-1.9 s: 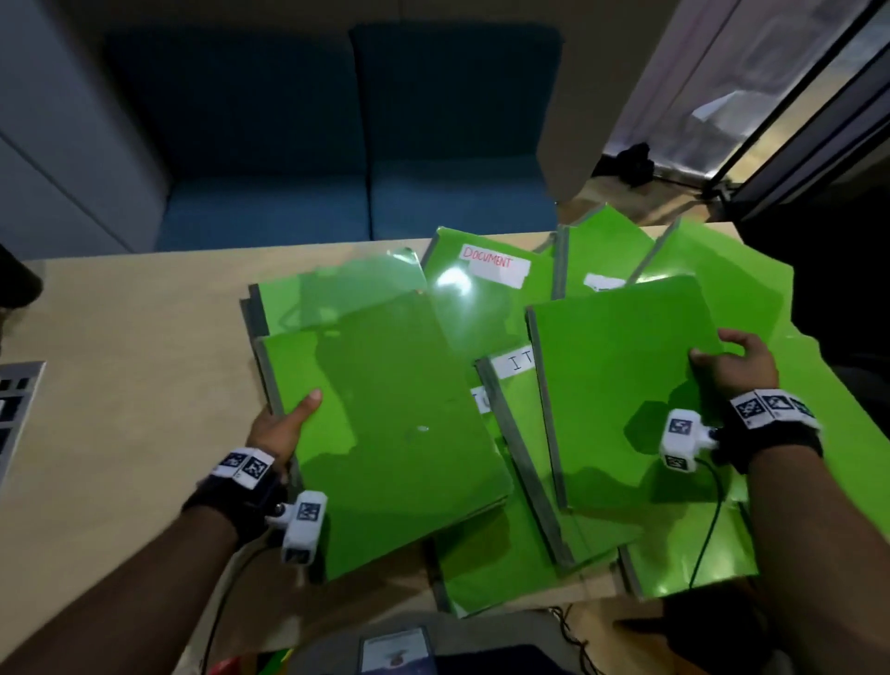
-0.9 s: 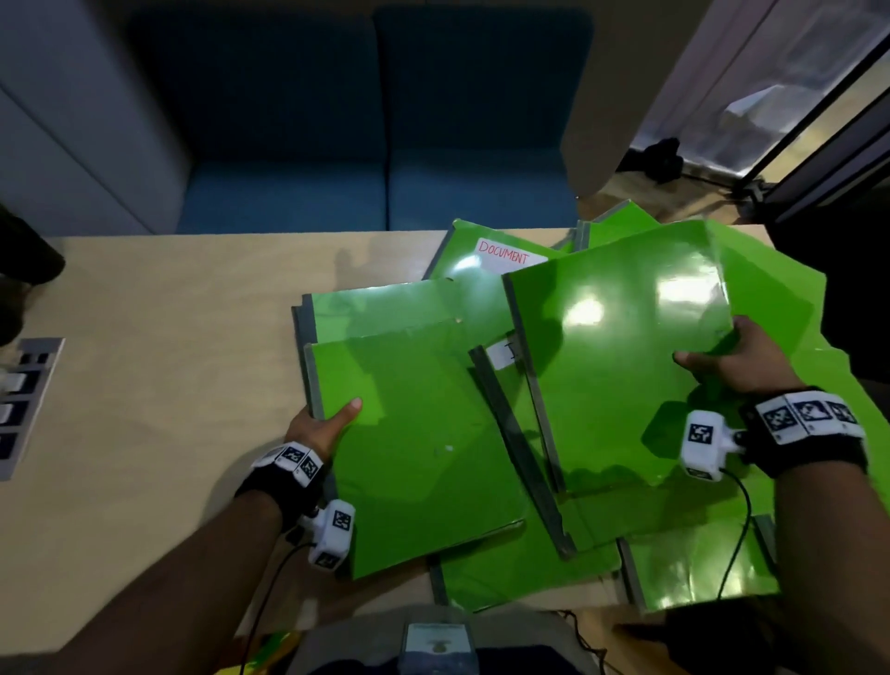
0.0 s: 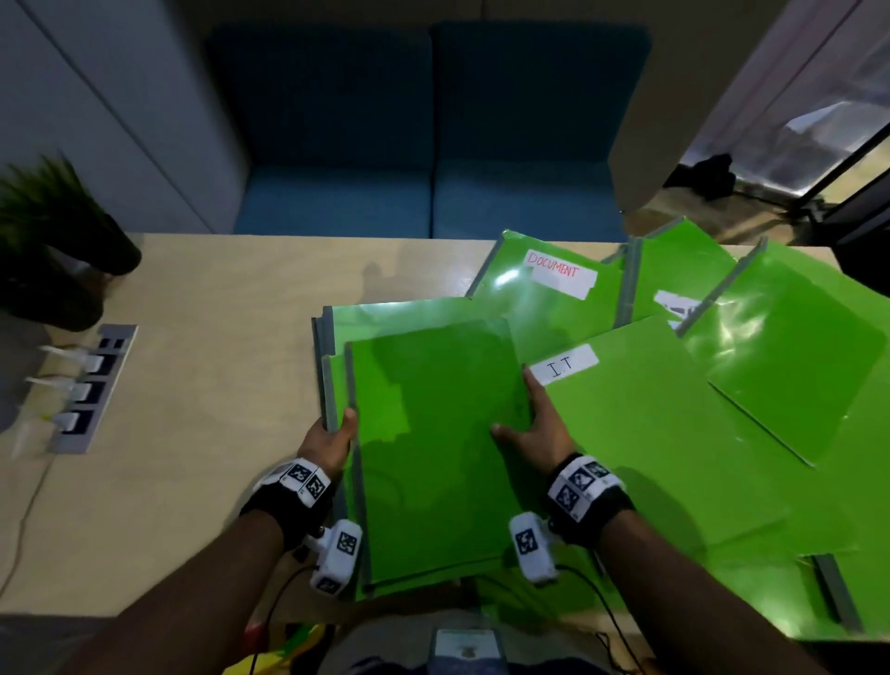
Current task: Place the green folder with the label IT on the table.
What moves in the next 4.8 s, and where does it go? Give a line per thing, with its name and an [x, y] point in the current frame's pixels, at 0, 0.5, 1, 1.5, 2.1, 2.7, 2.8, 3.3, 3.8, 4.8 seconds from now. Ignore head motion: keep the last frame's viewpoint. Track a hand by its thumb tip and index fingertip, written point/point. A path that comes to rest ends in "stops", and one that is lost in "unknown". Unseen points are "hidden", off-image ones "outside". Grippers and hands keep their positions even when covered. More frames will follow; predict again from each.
stack of green folders: [417, 438] [381, 470] [366, 469] [314, 483] [318, 483] [294, 490] [292, 490] [297, 493] [309, 484] [349, 468]
plain green folder: [442, 448] [386, 493] [373, 489] [320, 503] [323, 502] [300, 510] [298, 510] [301, 512] [315, 506] hidden
green folder with large IT label: [656, 438] [656, 438] [656, 438] [656, 438] [611, 455] [576, 451] [561, 442] [471, 482] [503, 455] [332, 494]
left hand: [353, 404]/[343, 416] [337, 436]/[321, 435] [318, 446]/[308, 437] [262, 461]/[258, 461] [261, 464]/[250, 460] [237, 472]/[227, 465] [234, 474]/[224, 468] [238, 475]/[225, 471] [248, 470]/[235, 469] [267, 431]/[238, 420]
right hand: [489, 428]/[522, 366] [447, 457]/[471, 401] [501, 451]/[512, 405] [475, 459]/[477, 402] [624, 444]/[696, 408] [624, 413]/[645, 399] [620, 402]/[628, 404] [508, 443]/[558, 413] [551, 380]/[587, 356] [408, 441]/[445, 398]

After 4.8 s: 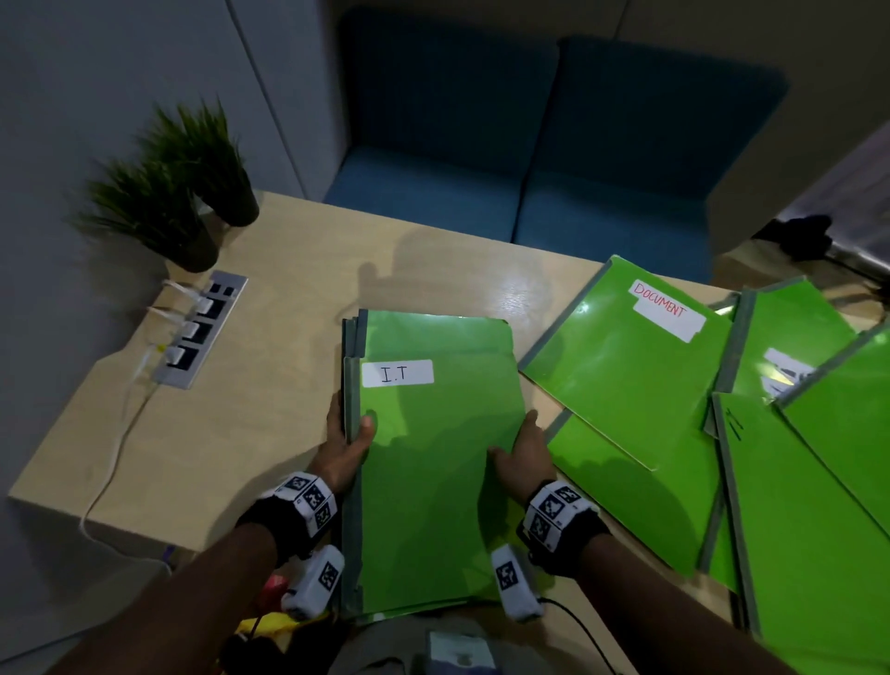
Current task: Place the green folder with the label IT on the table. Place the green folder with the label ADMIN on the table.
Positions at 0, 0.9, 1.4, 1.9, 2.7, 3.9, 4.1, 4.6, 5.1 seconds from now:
stack of green folders: [434, 459] [428, 440] [387, 437] [385, 438] [419, 433] [543, 467] [548, 467] [543, 463] [549, 469]
green folder with large IT label: [434, 484] [439, 458] [398, 457] [395, 458] [429, 452] hidden hidden hidden hidden
green folder labeled DOCUMENT: [629, 362] [634, 371] [549, 425] [547, 421] [674, 339] [592, 488] [606, 491] [606, 493] [620, 502]
plain green folder: [640, 487] [640, 487] [692, 420] [582, 527] hidden [691, 627] [661, 620] [645, 622] [661, 637]
glossy plain green folder: [855, 418] [855, 418] [855, 418] [855, 418] [855, 418] [855, 418] [855, 418] [850, 482] [871, 508]
left hand: [375, 407]/[336, 389] [382, 397]/[349, 400] [343, 388]/[298, 397] [337, 400]/[297, 404] [369, 395]/[336, 401] [521, 417]/[489, 415] [515, 416]/[492, 414] [513, 416]/[481, 408] [519, 422]/[485, 418]
right hand: [491, 446]/[532, 411] [609, 441]/[647, 407] [600, 488]/[607, 419] [564, 441]/[619, 414] [728, 324]/[771, 306] [634, 455]/[633, 447] [776, 446]/[792, 432] [856, 531]/outside outside

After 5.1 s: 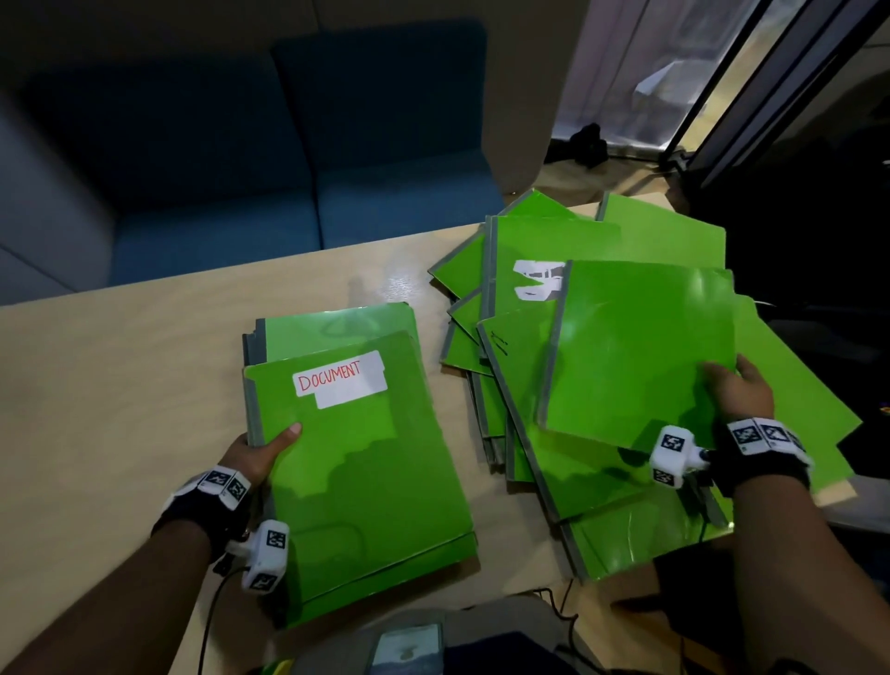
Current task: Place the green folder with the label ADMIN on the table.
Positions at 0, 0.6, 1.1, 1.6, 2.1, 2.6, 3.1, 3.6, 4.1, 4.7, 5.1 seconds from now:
stack of green folders: [359, 457] [360, 460] [361, 460] [356, 475] [347, 481] [360, 479] [354, 481] [354, 485] [355, 488] [373, 465] [369, 465]
glossy plain green folder: [640, 355] [574, 418] [516, 381] [372, 493] [362, 494] [370, 494] [361, 503] [359, 505] [360, 507] [375, 482] [372, 481]
green folder with small black handwriting: [563, 452] [522, 319] [415, 254] hidden hidden hidden hidden hidden hidden hidden hidden
green folder with torn label: [535, 271] [535, 271] [535, 271] [535, 271] [535, 271] [535, 271] [535, 271] [568, 293] [559, 314] [664, 330] [657, 377]
left hand: [300, 430]/[281, 440] [245, 412]/[262, 456] [245, 408]/[270, 434] [265, 432]/[250, 441] [282, 465]/[253, 460] [288, 448]/[255, 455] [280, 452]/[248, 457] [287, 456]/[264, 456] [287, 450]/[267, 454] [306, 429]/[300, 436] [304, 429]/[290, 432]
right hand: [693, 364]/[734, 360] [609, 394]/[654, 383] [551, 349]/[572, 309] [413, 431]/[445, 427] [387, 393]/[392, 348] [380, 399]/[378, 344] [297, 413]/[302, 366] [438, 312]/[450, 294] [565, 361]/[634, 349] [753, 339]/[753, 326] [728, 413]/[749, 413]

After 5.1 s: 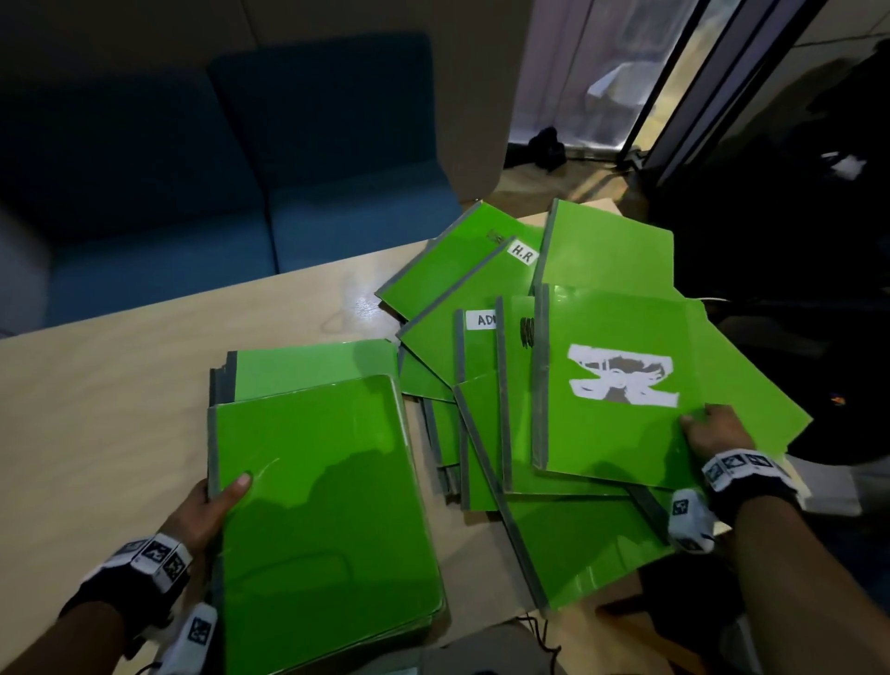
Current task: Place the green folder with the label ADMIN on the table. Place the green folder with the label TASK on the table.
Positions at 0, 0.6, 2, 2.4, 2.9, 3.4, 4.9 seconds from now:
green folder with torn label: [619, 383] [610, 403] [340, 499] [333, 517] [330, 525] [333, 525] hidden
green folder with black scribbles: [521, 397] [521, 397] [521, 397] [521, 397] [570, 392] [591, 466] [376, 518]
left hand: [246, 475]/[235, 477] [254, 469]/[233, 480] [254, 471]/[240, 478] [265, 489]/[249, 480] [263, 490]/[243, 479] [262, 489]/[242, 482] [250, 483]/[232, 488]
right hand: [683, 421]/[704, 419] [670, 399]/[698, 386] [387, 410]/[417, 373] [370, 433]/[373, 380] [580, 406]/[652, 388] [598, 441]/[650, 398] [366, 406]/[378, 357]

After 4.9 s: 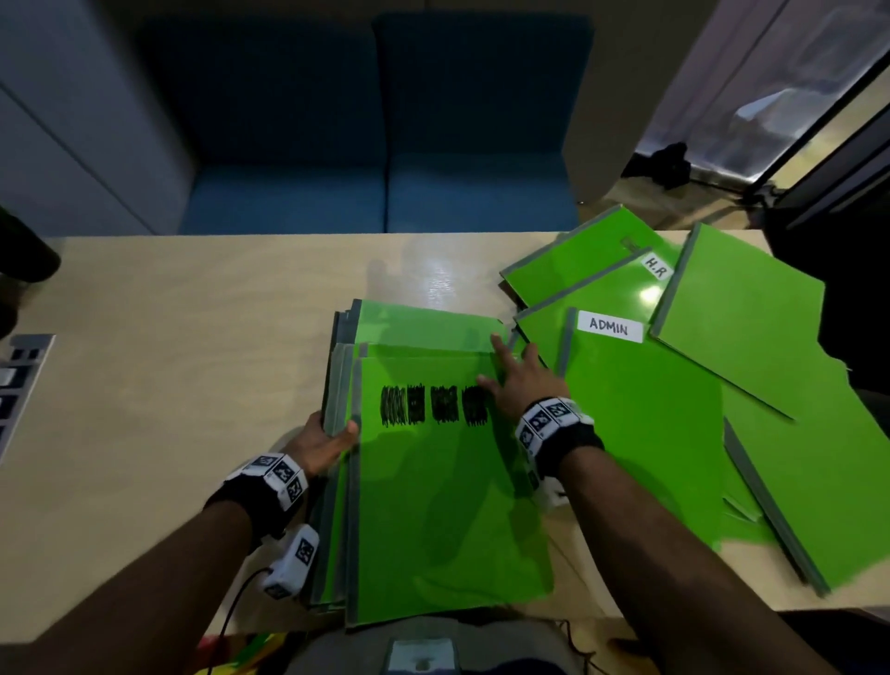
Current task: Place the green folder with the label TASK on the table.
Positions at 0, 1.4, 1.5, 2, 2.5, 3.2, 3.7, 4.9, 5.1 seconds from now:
stack of green folders: [434, 459] [424, 466] [424, 466] [430, 464] [422, 459] [433, 463] [412, 385] [454, 360] [455, 362]
green folder with black scribbles: [448, 484] [428, 488] [429, 489] [437, 486] [365, 481] hidden hidden hidden hidden
plain light green folder: [740, 317] [628, 425] [612, 441] [629, 402] [474, 434] [437, 483] [421, 409] [473, 369] [472, 369]
green folder labeled ADMIN: [647, 411] [591, 523] [600, 331] [540, 427] [456, 559] hidden hidden hidden hidden
green folder labeled TASK: [818, 466] [818, 466] [818, 466] [818, 466] [818, 466] [818, 466] [818, 466] [722, 432] [730, 435]
left hand: [363, 418]/[337, 417] [367, 421]/[334, 413] [365, 421]/[335, 413] [364, 411]/[336, 412] [360, 400]/[332, 411] [377, 405]/[347, 412] [361, 361]/[353, 342] [415, 320]/[409, 324] [410, 323]/[407, 324]
right hand: [479, 377]/[498, 334] [654, 447]/[731, 417] [638, 459]/[714, 426] [679, 382]/[726, 365] [521, 402]/[560, 383] [464, 373]/[470, 353] [490, 354]/[504, 329] [729, 408]/[798, 395] [751, 407]/[826, 419]

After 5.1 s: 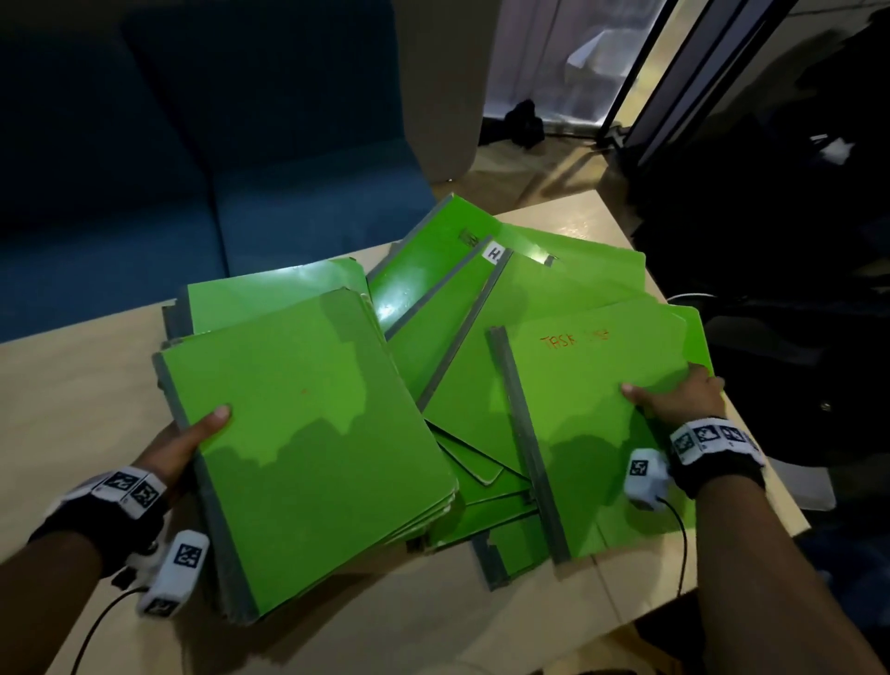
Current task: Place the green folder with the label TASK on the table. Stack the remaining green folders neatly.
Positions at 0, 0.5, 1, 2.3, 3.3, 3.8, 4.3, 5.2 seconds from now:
green folder labeled TASK: [605, 425] [564, 370] [549, 368] [275, 446] [293, 456] [292, 457] [295, 456] hidden
plain green folder: [484, 355] [483, 440] [471, 451] hidden hidden hidden hidden hidden
plain light green folder: hidden hidden hidden [581, 375] [532, 368] [535, 335] [518, 340] [295, 432]
green folder labeled H.R: [442, 327] [442, 327] [442, 327] [442, 327] [442, 327] [442, 327] [402, 330] [308, 578]
left hand: [224, 410]/[230, 405] [224, 410]/[231, 407] [229, 410]/[233, 404] [167, 404]/[220, 417] [203, 410]/[210, 411] [206, 412]/[213, 410] [201, 412]/[206, 412] [160, 416]/[203, 426]
right hand: [618, 388]/[688, 376] [593, 360]/[664, 390] [598, 356]/[622, 357] [382, 363]/[409, 338] [550, 376]/[626, 384] [549, 334]/[615, 380] [552, 344]/[585, 338] [362, 372]/[390, 335]

